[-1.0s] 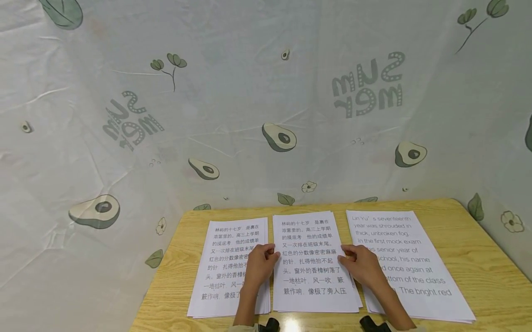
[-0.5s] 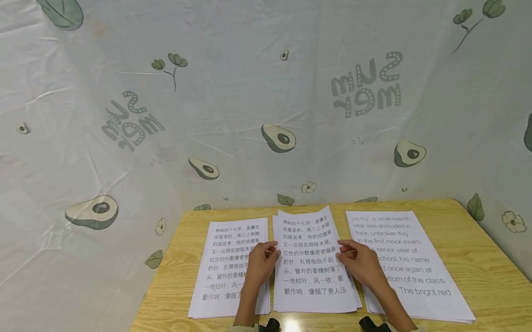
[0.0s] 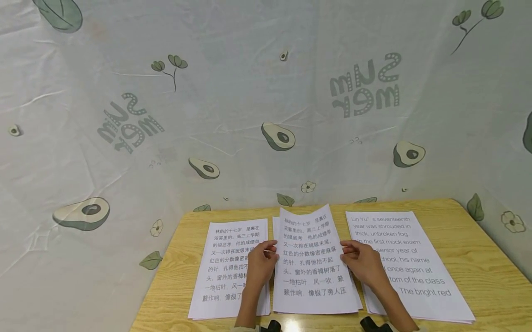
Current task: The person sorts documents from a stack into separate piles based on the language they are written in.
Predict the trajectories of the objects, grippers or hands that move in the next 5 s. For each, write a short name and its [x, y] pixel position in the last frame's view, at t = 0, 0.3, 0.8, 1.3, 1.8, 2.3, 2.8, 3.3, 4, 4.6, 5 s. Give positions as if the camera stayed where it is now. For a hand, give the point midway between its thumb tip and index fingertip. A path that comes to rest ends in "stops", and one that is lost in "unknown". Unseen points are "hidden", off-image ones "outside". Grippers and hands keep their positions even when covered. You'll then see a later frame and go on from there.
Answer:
white sheet with Chinese text: [311, 257] [310, 254] [309, 250] [308, 249] [286, 252] [261, 260] [245, 261] [234, 262] [232, 265] stops
left hand: [282, 249] [279, 247] [277, 244] [274, 243] [256, 246] [233, 253] [218, 254] [207, 254] [205, 257] [214, 253] [243, 249]
right hand: [345, 250] [347, 247] [348, 243] [345, 242] [325, 245] [299, 250] [283, 252] [271, 253] [266, 258] [285, 252] [310, 248]

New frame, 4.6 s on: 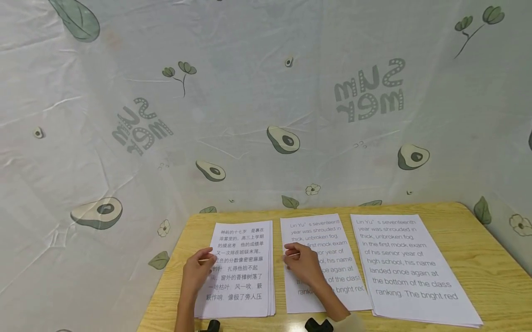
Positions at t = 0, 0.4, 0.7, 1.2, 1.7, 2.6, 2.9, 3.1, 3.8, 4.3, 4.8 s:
white sheet with English text: [321, 261] [321, 261] [321, 261] [321, 261] [321, 261] [320, 254] [318, 252] [318, 251] [318, 248] [327, 249] [356, 253]
left hand: [219, 253] [248, 250] [269, 250] [285, 249] [288, 253] [291, 252] [288, 251] [287, 250] [286, 249] [294, 250] [321, 250]
right hand: [289, 253] [314, 250] [334, 249] [356, 250] [354, 252] [352, 250] [351, 248] [352, 247] [354, 246] [363, 246] [394, 248]

